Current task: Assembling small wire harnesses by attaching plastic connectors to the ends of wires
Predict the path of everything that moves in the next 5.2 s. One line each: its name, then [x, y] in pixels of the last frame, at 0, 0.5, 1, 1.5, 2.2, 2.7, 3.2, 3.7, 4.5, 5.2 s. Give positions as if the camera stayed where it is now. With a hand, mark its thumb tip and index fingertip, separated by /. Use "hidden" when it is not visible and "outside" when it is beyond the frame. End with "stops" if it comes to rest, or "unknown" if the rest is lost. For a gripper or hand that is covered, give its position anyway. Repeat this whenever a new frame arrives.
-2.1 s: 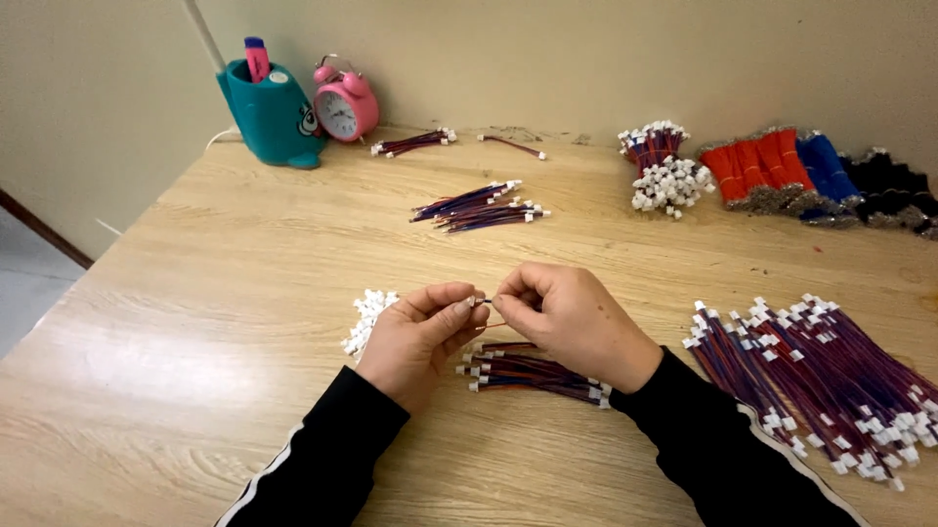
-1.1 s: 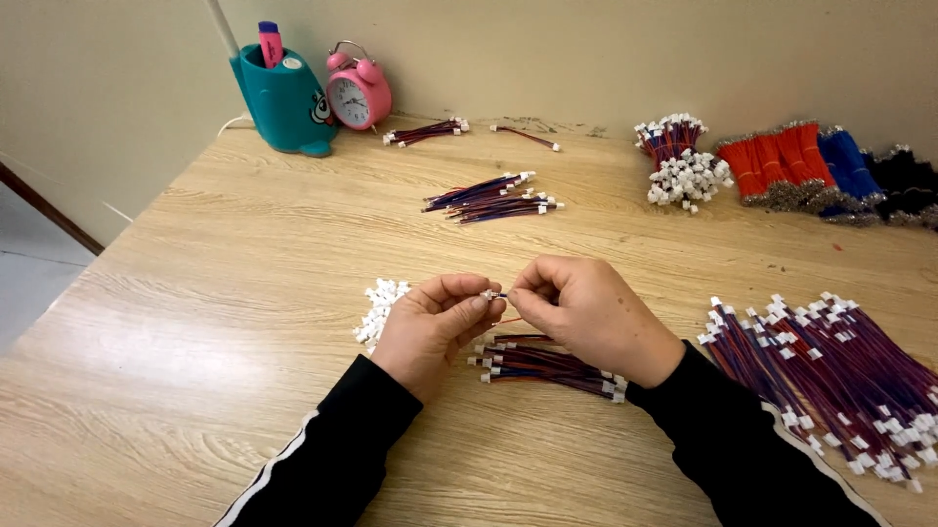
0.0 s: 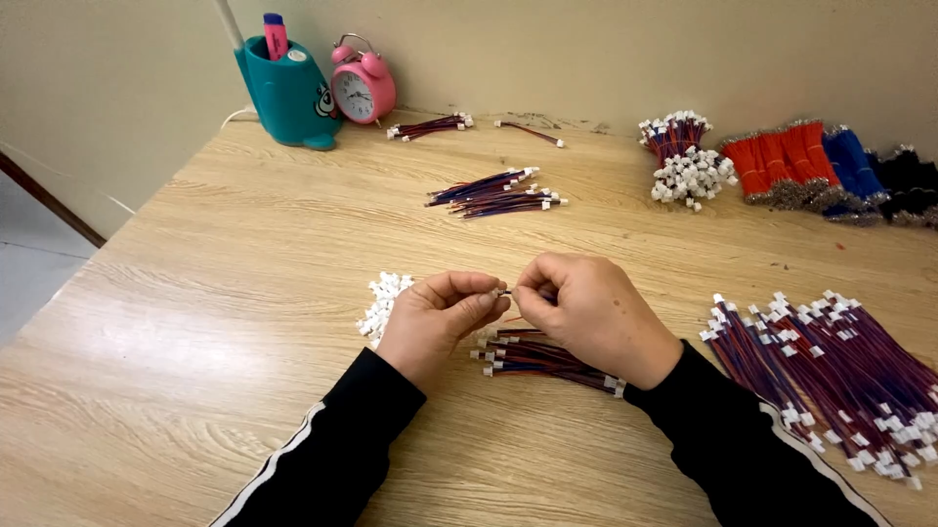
red and blue wire harness: [511, 297] [510, 297] [512, 297] [514, 296] [519, 297] [520, 292] [510, 289] [511, 290] [514, 295] [546, 317]
left hand: [492, 299]/[493, 282] [492, 295]/[490, 277] [490, 297]/[493, 284] [490, 293]/[491, 278] [498, 294]/[501, 283] [487, 287]/[492, 278] [488, 289]/[494, 280] [490, 291]/[495, 282] [495, 294]/[498, 284] [511, 318]/[514, 311]
right hand: [518, 294]/[522, 298] [517, 293]/[522, 301] [518, 295]/[522, 300] [520, 293]/[528, 296] [516, 292]/[525, 298] [506, 297]/[506, 297] [517, 294]/[531, 300] [521, 294]/[534, 303] [514, 300]/[523, 301] [533, 217]/[542, 208]

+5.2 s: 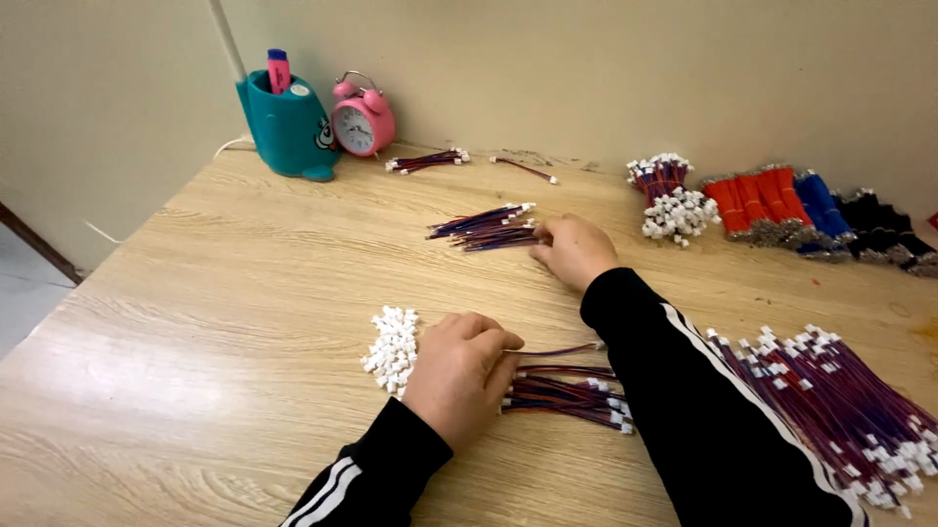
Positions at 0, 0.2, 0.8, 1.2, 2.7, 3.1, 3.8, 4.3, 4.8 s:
red and blue wire harness: [554, 351] [553, 352] [540, 369] stops
red and blue wire harness: [503, 244] [502, 254] [521, 312] [527, 322] [535, 330] [520, 320] [513, 321] [512, 326] [536, 330]
left hand: [517, 352]/[520, 345] [513, 350]/[518, 345] [520, 326]/[507, 280] [514, 325]/[520, 315] [524, 337]/[519, 343] [493, 322]/[497, 313] [494, 313]/[500, 321] [495, 315]/[498, 320] [361, 270]/[360, 245]
right hand: [530, 250]/[537, 240] [531, 252]/[538, 254] [541, 314]/[532, 290] [540, 315]/[530, 303] [547, 334]/[539, 334] [545, 328]/[536, 332] [529, 321]/[521, 326] [522, 324]/[512, 319] [541, 322]/[538, 328]

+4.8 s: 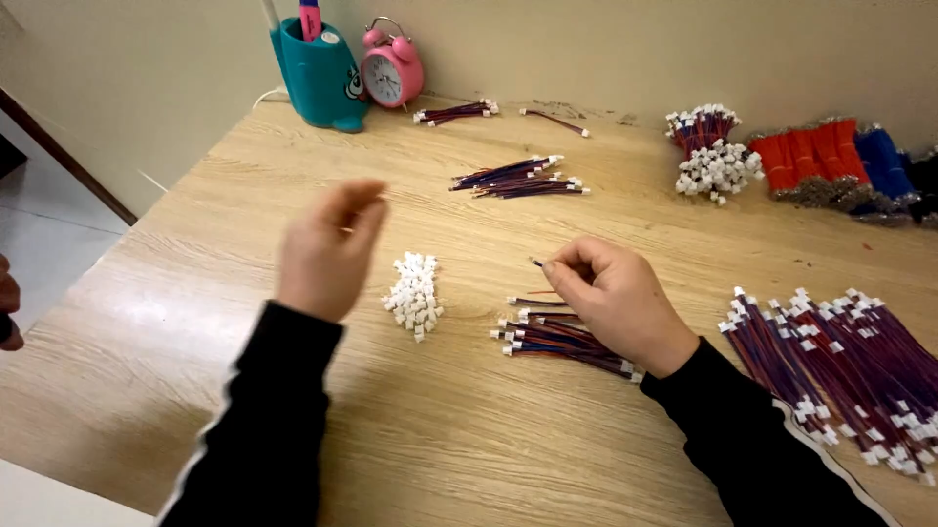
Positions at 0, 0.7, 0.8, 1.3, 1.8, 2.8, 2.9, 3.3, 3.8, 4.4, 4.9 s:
red and blue wire harness: [548, 275] [535, 276] [534, 273] [531, 278] [525, 267] [520, 275] [519, 276] [519, 274] [520, 278] [555, 255] [555, 260]
small white plastic connector: hidden hidden hidden hidden [515, 264] [506, 272] [506, 273] [504, 271] [508, 273] [537, 250] [538, 257]
left hand: [381, 212]/[381, 188] [449, 308]/[443, 306] [445, 310]/[441, 308] [495, 247]/[504, 240] [506, 263]/[512, 263] [493, 258]/[506, 261] [495, 260]/[508, 262] [492, 259]/[505, 262] [497, 261]/[503, 261] [525, 246]/[534, 238] [527, 251]/[535, 246]
right hand: [553, 268]/[550, 274] [539, 274]/[538, 280] [540, 275]/[538, 282] [533, 277]/[535, 284] [530, 267]/[531, 272] [519, 275]/[524, 281] [520, 275]/[523, 283] [520, 278]/[525, 285] [522, 279]/[531, 289] [562, 250]/[569, 262] [560, 257]/[567, 263]

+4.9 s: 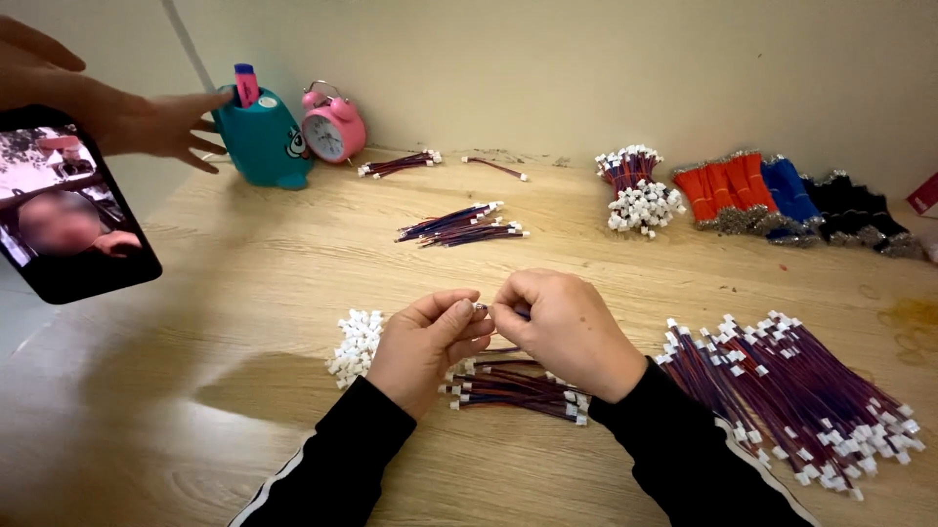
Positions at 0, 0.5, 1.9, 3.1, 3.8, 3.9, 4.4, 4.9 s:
red and blue wire harness: [494, 312] [487, 308] [484, 313] [476, 311] [484, 330] [485, 330] [489, 335] [483, 330]
right hand: [495, 310]/[503, 315] [492, 307]/[496, 316] [471, 318]/[465, 314] [480, 308]/[478, 322] [482, 304]/[480, 299] [485, 311]/[483, 311] [488, 317]/[490, 327] [477, 317]/[480, 329]

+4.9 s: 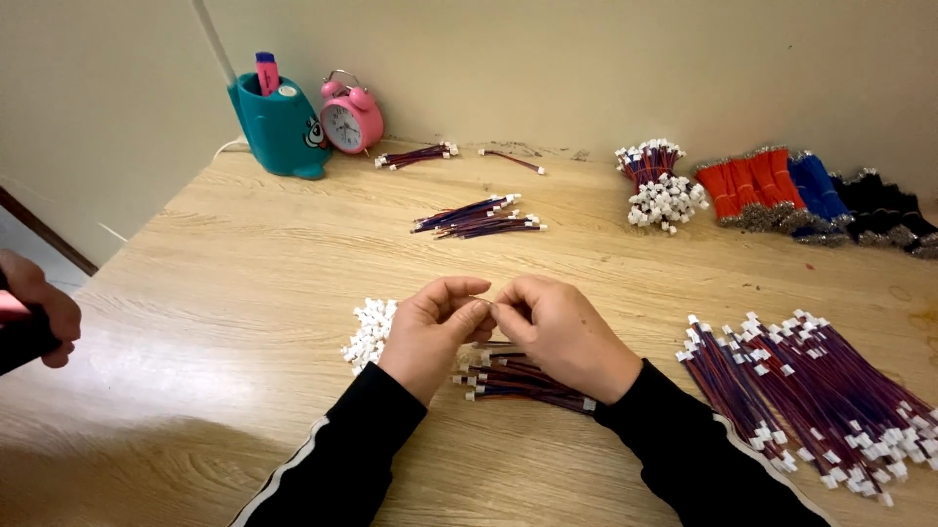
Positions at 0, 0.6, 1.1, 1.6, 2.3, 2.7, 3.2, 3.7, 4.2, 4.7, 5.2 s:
red and blue wire harness: [498, 319] [498, 320] [487, 307] [509, 320] [532, 337] [508, 348] stops
small white plastic connector: [490, 305] [480, 297] [483, 300] hidden hidden hidden [471, 348] stops
red and blue wire harness: hidden hidden hidden hidden [500, 235] [502, 242] [496, 282] [503, 265] [481, 305] [480, 289] [479, 284]
left hand: [483, 305]/[485, 285] [472, 297]/[476, 280] [475, 300]/[483, 299] [480, 309]/[481, 307] [519, 365]/[508, 349] [494, 315]/[488, 295] [482, 301]/[494, 281] [454, 287]/[461, 291] [470, 310]/[477, 315] [465, 295]/[468, 292] [464, 292]/[466, 290]
right hand: [492, 307]/[494, 319] [494, 300]/[493, 310] [491, 302]/[489, 314] [509, 296]/[507, 303] [535, 237]/[546, 230] [531, 242]/[530, 250] [484, 285]/[482, 280] [552, 252]/[553, 238] [481, 304]/[482, 309] [498, 286]/[494, 296] [490, 280]/[475, 278]

